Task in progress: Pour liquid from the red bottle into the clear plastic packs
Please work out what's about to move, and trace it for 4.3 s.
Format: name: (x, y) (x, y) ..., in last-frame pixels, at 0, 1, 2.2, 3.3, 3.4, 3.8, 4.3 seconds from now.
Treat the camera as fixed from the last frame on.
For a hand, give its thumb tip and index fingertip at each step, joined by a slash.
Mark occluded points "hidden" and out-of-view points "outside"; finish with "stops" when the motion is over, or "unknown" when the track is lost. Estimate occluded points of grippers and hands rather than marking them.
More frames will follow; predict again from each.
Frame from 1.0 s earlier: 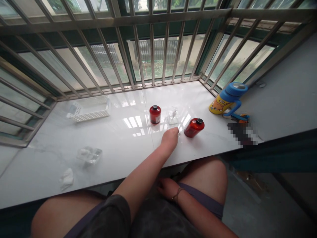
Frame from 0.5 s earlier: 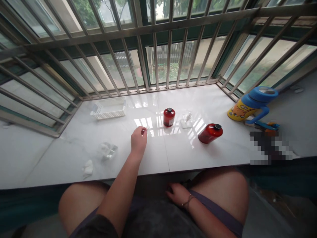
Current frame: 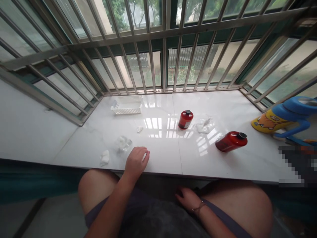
red bottle: (186, 120) (186, 120) (186, 120) (183, 121) (182, 122) (155, 131) (140, 137)
red bottle: (231, 141) (231, 141) (213, 126) (194, 137) stops
clear plastic pack: (123, 144) (140, 140) (216, 147) (209, 145) stops
black bottle cap: (188, 112) (188, 112) (188, 112) (187, 112) (185, 113) (154, 123) (138, 132)
left hand: (148, 152)/(149, 153) (144, 143)/(135, 136) (216, 157)/(208, 140) (97, 175)/(87, 172) stops
right hand: (177, 196)/(175, 193) (200, 177)/(196, 175) (224, 120)/(221, 113) (184, 113)/(186, 115) (182, 113)/(183, 115) (155, 126)/(155, 126) (146, 128)/(143, 128)

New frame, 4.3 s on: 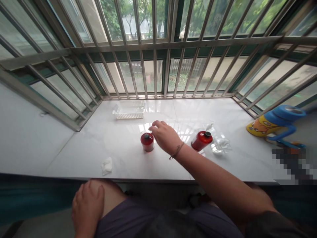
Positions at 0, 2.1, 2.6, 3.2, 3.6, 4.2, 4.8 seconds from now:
clear plastic pack: (211, 130) (172, 162) (171, 163) stops
white pump head: (212, 126) (175, 158) (173, 158) (174, 160) (175, 163) (177, 165) (177, 167)
left hand: (99, 185)/(88, 182) (108, 187)/(102, 179) (174, 171)/(167, 147) (175, 171)/(168, 150) (173, 173)/(168, 150) (174, 172)/(169, 151) (173, 173)/(170, 154)
right hand: (155, 132)/(151, 132) (172, 160)/(175, 160) (170, 160)/(174, 156) (172, 162)/(176, 162) (169, 170)/(175, 153) (171, 171)/(177, 154) (172, 170)/(178, 156)

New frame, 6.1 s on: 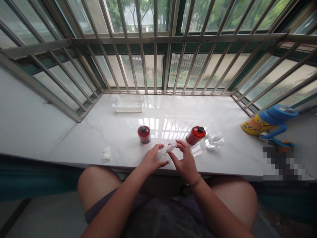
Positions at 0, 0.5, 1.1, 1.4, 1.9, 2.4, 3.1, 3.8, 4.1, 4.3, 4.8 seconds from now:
white pump head: (171, 147) (169, 149) (173, 147) (173, 147) (172, 147) (170, 149) (171, 149) (173, 149) (187, 149) (192, 152) (201, 154)
right hand: (170, 152)/(176, 141) (168, 155)/(175, 141) (172, 152)/(183, 141) (172, 151)/(184, 139) (172, 152)/(175, 141) (172, 153)/(172, 145) (172, 153)/(175, 143) (171, 153)/(181, 143) (181, 152)/(190, 142) (187, 152)/(194, 144) (196, 156)/(202, 147)

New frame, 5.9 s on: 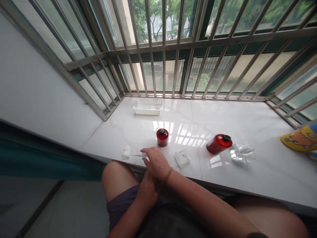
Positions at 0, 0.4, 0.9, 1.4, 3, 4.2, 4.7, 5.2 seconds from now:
red bottle: (162, 138) (162, 138) (162, 138) (162, 135) (165, 151) (170, 149) (168, 150) (185, 174)
clear plastic pack: (182, 159) (182, 159) (181, 156) (199, 151) stops
white pump head: (141, 155) (137, 153) (133, 150) stops
black bottle cap: (162, 132) (162, 132) (162, 132) (163, 132) hidden (221, 159) (226, 164) (227, 165)
right hand: (145, 158)/(140, 152) (133, 154)/(129, 148) (181, 158)/(184, 147) (188, 150)/(200, 141) (171, 156)/(167, 147) (220, 161)/(222, 159) (224, 165)/(225, 164) (184, 183)/(190, 162)

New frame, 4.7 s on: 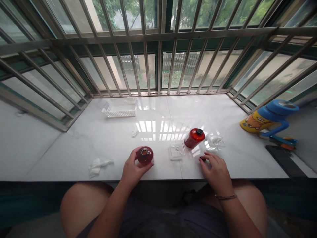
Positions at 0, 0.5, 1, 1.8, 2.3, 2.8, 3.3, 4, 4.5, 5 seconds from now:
red bottle: (145, 157) (164, 182) (187, 188) (200, 182) (183, 177) (182, 176) (181, 175) stops
clear plastic pack: (176, 152) (176, 152) (176, 152) (159, 167) (154, 185) (156, 186) (156, 184) (157, 184) stops
left hand: (152, 163)/(143, 149) (172, 196)/(163, 166) (167, 162)/(164, 152) (164, 172)/(157, 154) (161, 195)/(154, 169) (164, 198)/(157, 169) stops
right hand: (201, 160)/(202, 159) (163, 193)/(167, 167) (176, 195)/(186, 173) (190, 186)/(201, 169) (181, 180)/(185, 162) (188, 177)/(182, 163) (189, 175)/(181, 162) stops

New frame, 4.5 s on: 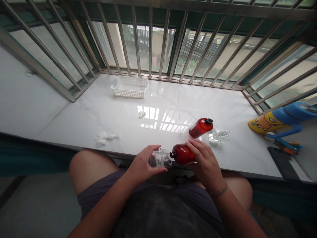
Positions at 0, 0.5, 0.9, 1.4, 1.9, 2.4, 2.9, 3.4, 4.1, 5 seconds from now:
red bottle: (185, 154) (184, 154) (184, 153) (183, 153) (183, 153) (182, 153) (187, 150) (196, 145) (193, 138) (191, 137)
clear plastic pack: (161, 159) (161, 158) (161, 158) (160, 158) (160, 158) (161, 159) (155, 152) (145, 141) (164, 140) (164, 143)
left hand: (166, 170)/(162, 147) (167, 171)/(161, 148) (166, 169)/(161, 147) (167, 170)/(161, 148) (166, 169)/(161, 148) (167, 170)/(161, 148) (161, 161)/(155, 142) (151, 147)/(143, 130) (167, 151)/(165, 127) (168, 154)/(165, 132)
right hand: (190, 155)/(187, 142) (191, 155)/(186, 143) (191, 155)/(185, 143) (190, 154)/(184, 142) (190, 154)/(183, 142) (191, 155)/(182, 143) (183, 155)/(191, 140) (189, 152)/(200, 135) (199, 143)/(198, 126) (201, 141)/(193, 127)

